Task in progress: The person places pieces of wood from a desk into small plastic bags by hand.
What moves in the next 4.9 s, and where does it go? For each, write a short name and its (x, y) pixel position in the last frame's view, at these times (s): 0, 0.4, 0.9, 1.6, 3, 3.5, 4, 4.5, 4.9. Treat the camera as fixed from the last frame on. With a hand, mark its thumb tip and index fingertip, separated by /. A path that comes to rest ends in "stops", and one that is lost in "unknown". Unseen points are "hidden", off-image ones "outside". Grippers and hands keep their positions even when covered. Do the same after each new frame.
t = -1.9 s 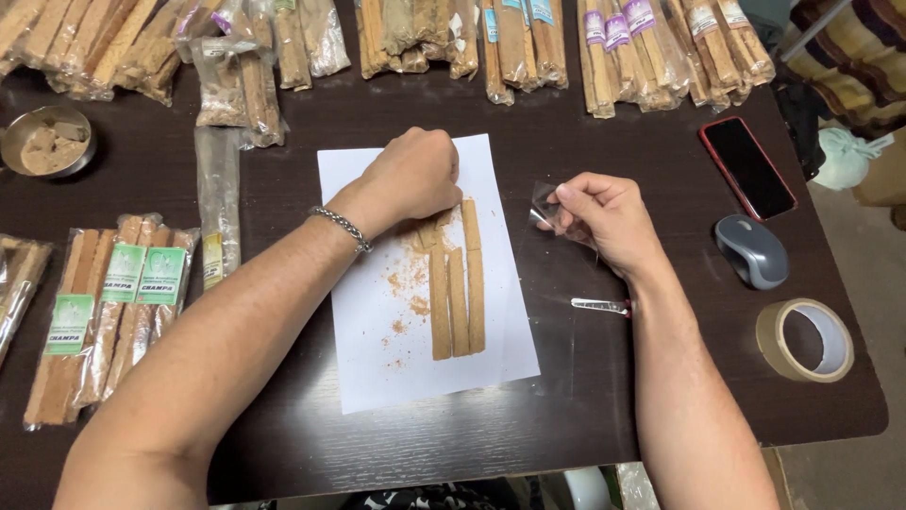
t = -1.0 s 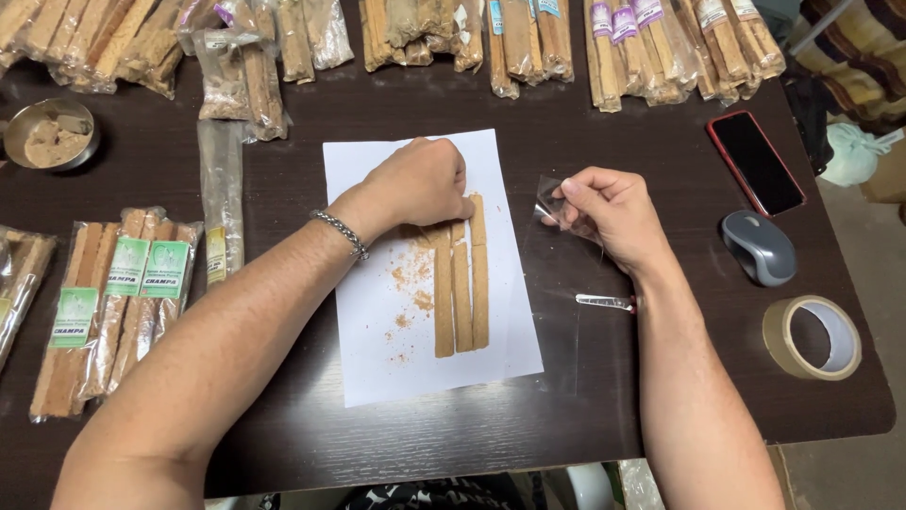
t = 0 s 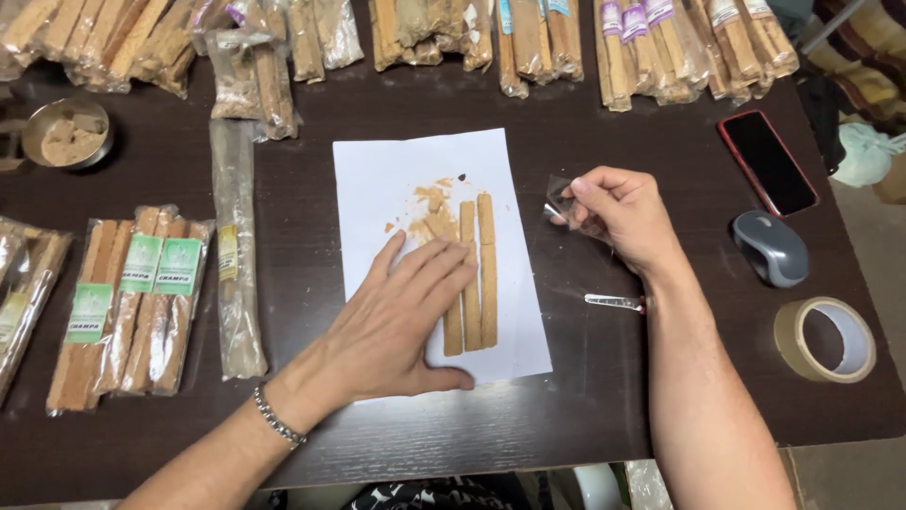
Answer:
clear plastic bag: (592, 272) (591, 272) (591, 274) (589, 272) (595, 270) (585, 268) (559, 349) (617, 349) (655, 349)
left hand: (468, 389)/(478, 268) (471, 365)/(476, 240) (392, 246)/(399, 213) (402, 237)/(431, 222) (339, 410)/(343, 397) (377, 406)/(365, 373) (528, 414)/(498, 309) (445, 405)/(445, 421) (422, 198)/(425, 208)
right hand: (572, 183)/(564, 192) (571, 182)/(563, 190) (572, 185)/(564, 191) (569, 182)/(561, 191) (577, 180)/(573, 202) (568, 195)/(567, 200) (573, 321)/(578, 318) unknown

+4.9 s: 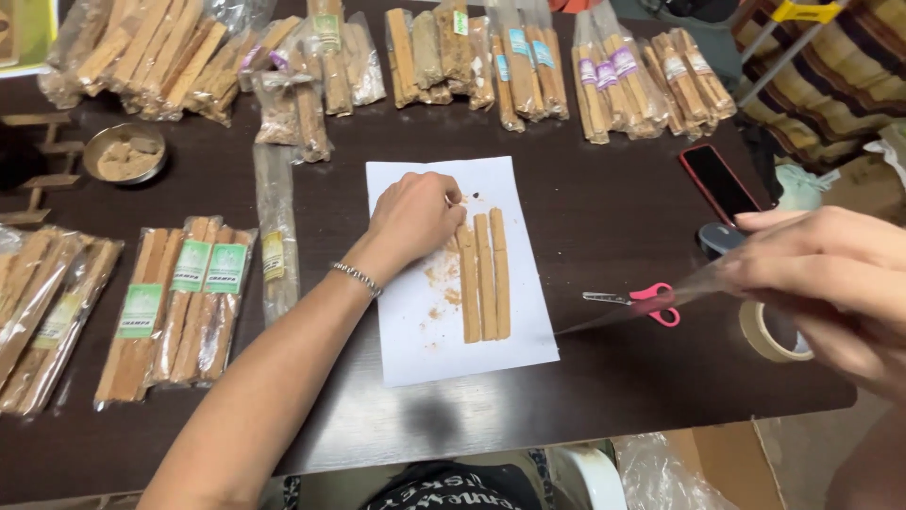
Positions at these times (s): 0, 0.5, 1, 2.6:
clear plastic bag: (665, 300) (614, 269) (556, 291) (671, 179)
small wood chip: (456, 207) hidden hidden (652, 206)
left hand: (451, 210)/(452, 219) (469, 179)/(474, 193) (657, 205)/(644, 194) (449, 219)/(464, 216)
right hand: (764, 293)/(727, 274) (665, 267)/(652, 253) (621, 265)/(607, 255) (761, 126)/(758, 110)

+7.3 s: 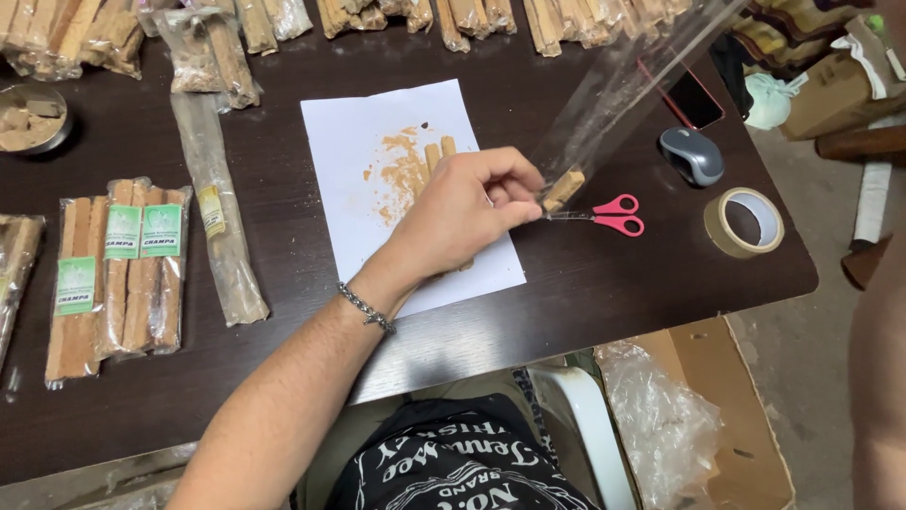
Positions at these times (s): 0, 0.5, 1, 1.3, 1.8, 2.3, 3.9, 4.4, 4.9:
clear plastic bag: (623, 99) (609, 111) (597, 121) (591, 131) (527, 122) (512, 137) (549, 115) (544, 112) (529, 94)
long wood stick: hidden (431, 247) (413, 228) (389, 173) hidden hidden (547, 139) (551, 140) (531, 119)
small wood chip: (553, 201) (550, 206) (547, 210) (543, 229) hidden hidden (488, 239) (475, 240) (456, 239)
small wood chunk: (569, 184) (566, 192) (562, 198) (559, 218) hidden hidden (504, 227) (493, 228) (477, 222)
left hand: (529, 212)/(530, 202) (441, 221)/(413, 220) (413, 225)/(388, 232) (390, 170)/(387, 181) unknown

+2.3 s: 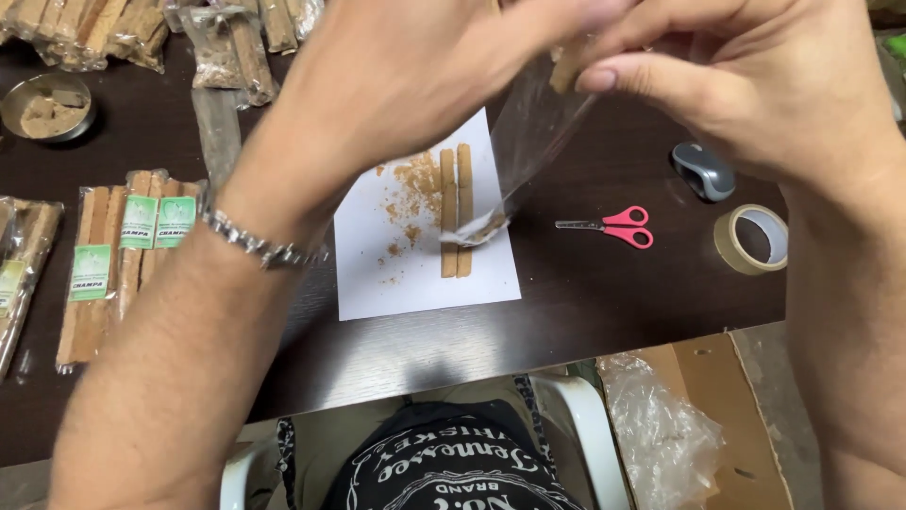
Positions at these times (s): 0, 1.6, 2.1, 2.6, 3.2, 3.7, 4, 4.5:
clear plastic bag: (531, 142) (567, 122) (563, 118) (549, 100) (456, 122) (447, 131) (449, 138) (458, 139)
long wood stick: hidden (564, 145) (568, 146) (550, 124) (442, 180) (438, 188) (441, 194) (448, 190)
small wood chip: hidden (500, 242) (488, 242) (470, 240) (393, 263) (389, 277) (392, 281) (402, 281)
small wood chunk: hidden (517, 231) (506, 231) (491, 224) (405, 250) (404, 261) (407, 266) (413, 264)

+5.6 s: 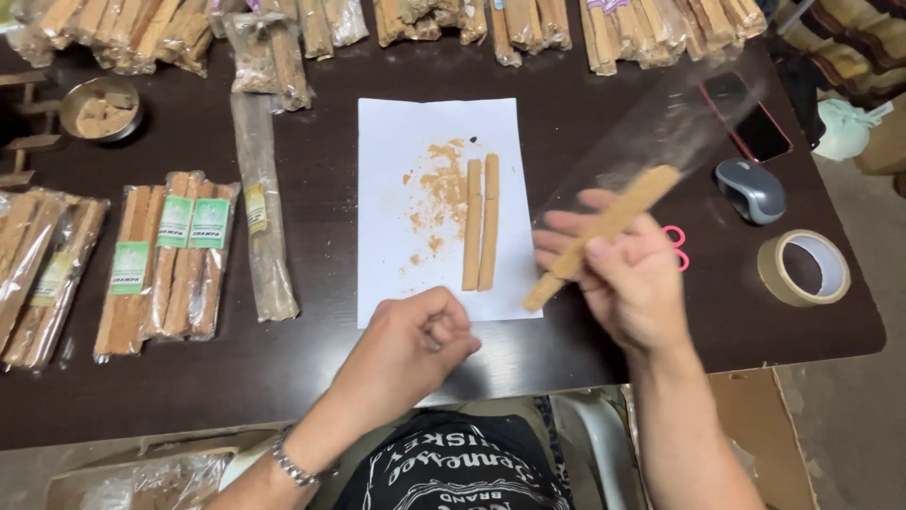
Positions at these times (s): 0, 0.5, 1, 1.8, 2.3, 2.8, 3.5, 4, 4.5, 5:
clear plastic bag: (644, 163) (669, 180) (625, 171) (583, 184) (558, 180) (538, 191) (534, 198) (536, 202) (539, 201) (563, 190)
long wood stick: (617, 220) (632, 231) (609, 237) (565, 249) (539, 248) (540, 238) (539, 239) (540, 239) (541, 239) (552, 228)
short wood piece: (474, 177) (481, 169) (491, 164) (471, 107) (493, 102) (460, 57) (559, 62) (562, 92) (524, 227) (517, 271)
small wood chip: (534, 300) (561, 309) (554, 306) (528, 316) (515, 318) hidden hidden hidden hidden hidden
small wood chunk: (548, 285) (573, 294) (563, 292) (534, 302) (519, 305) hidden hidden hidden hidden hidden
left hand: (473, 339)/(463, 340) (469, 180)/(451, 177) (469, 173)/(462, 156) (551, 124)/(510, 120) (585, 153)/(553, 67) (574, 138)/(513, 23) (533, 97)/(555, 81) (539, 146)/(540, 115) (567, 195)/(544, 170) (569, 136)/(609, 96)
right hand: (587, 245)/(585, 197) (610, 256)/(603, 213) (588, 261)/(576, 226) (552, 274)/(536, 244) (514, 292)/(510, 249) (514, 259)/(508, 235) (511, 257)/(505, 235) (510, 262)/(509, 234) (511, 260)/(514, 233) (523, 253)/(519, 226)

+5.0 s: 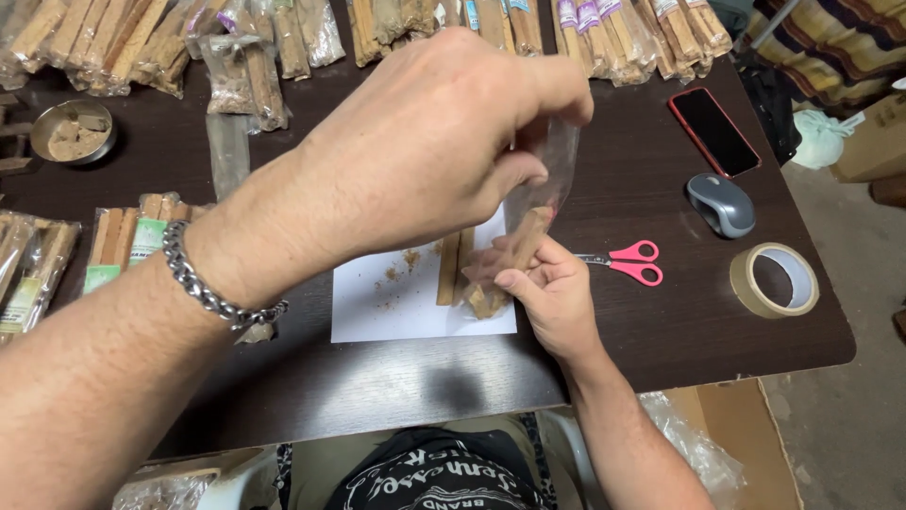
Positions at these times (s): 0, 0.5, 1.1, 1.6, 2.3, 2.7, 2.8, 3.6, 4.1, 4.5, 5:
clear plastic bag: (531, 213) (577, 177) (580, 170) (587, 181) (669, 139) (647, 143) (644, 143) (568, 165) (538, 181) (552, 176) (547, 177)
long wood stick: (525, 248) (552, 231) (557, 225) (562, 228) (629, 189) (605, 200) (603, 199) (554, 217) stops
medium wood stick: (447, 269) (447, 269) (447, 269) (447, 269) (447, 261) (437, 250) (438, 250) (611, 5) (603, 45) (635, 42) (601, 101)
left hand: (528, 164)/(563, 127) (573, 198)/(532, 77) (502, 305)/(495, 278) (505, 311)/(491, 293) (453, 274)/(436, 238) (431, 283)/(419, 243) (428, 282)/(417, 253) outside outside outside/(476, 24) (585, 11)/(483, 54)
right hand: (497, 273)/(494, 245) (530, 260)/(522, 228) (532, 247)/(529, 221) (538, 246)/(535, 217) (587, 216)/(591, 187) (570, 224)/(576, 197) (569, 224)/(574, 198) (520, 246)/(525, 217) (515, 248)/(518, 223) stops

